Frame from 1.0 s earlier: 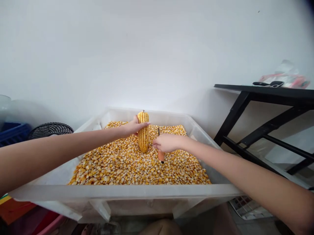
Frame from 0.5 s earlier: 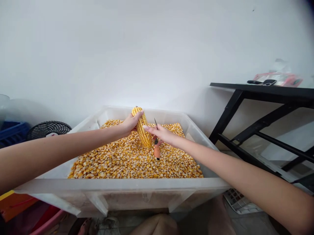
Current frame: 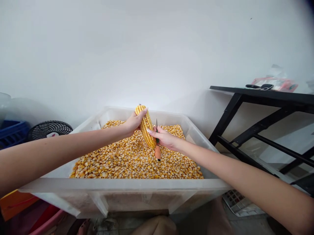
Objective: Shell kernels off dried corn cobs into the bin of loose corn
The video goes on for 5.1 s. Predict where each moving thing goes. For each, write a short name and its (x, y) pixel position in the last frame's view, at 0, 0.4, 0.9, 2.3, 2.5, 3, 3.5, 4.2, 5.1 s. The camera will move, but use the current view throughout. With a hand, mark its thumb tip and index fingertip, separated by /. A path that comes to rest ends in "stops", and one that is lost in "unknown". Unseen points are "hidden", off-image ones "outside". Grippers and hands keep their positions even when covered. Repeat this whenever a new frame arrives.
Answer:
yellow dried corn cob: (146, 127) (145, 124) (148, 128) (141, 134) stops
left hand: (148, 109)/(148, 114) (146, 107)/(145, 113) (149, 110)/(149, 116) (148, 120)/(145, 119) (146, 121)/(144, 122) (149, 123)/(146, 119) (148, 122)/(144, 119) (149, 124)/(147, 119) (147, 122)/(144, 119)
right hand: (149, 130)/(150, 131) (149, 128)/(155, 132) (149, 127)/(152, 131) (153, 135)/(157, 142) (151, 138)/(155, 143) (151, 139)/(152, 146) (152, 140)/(153, 147) stops

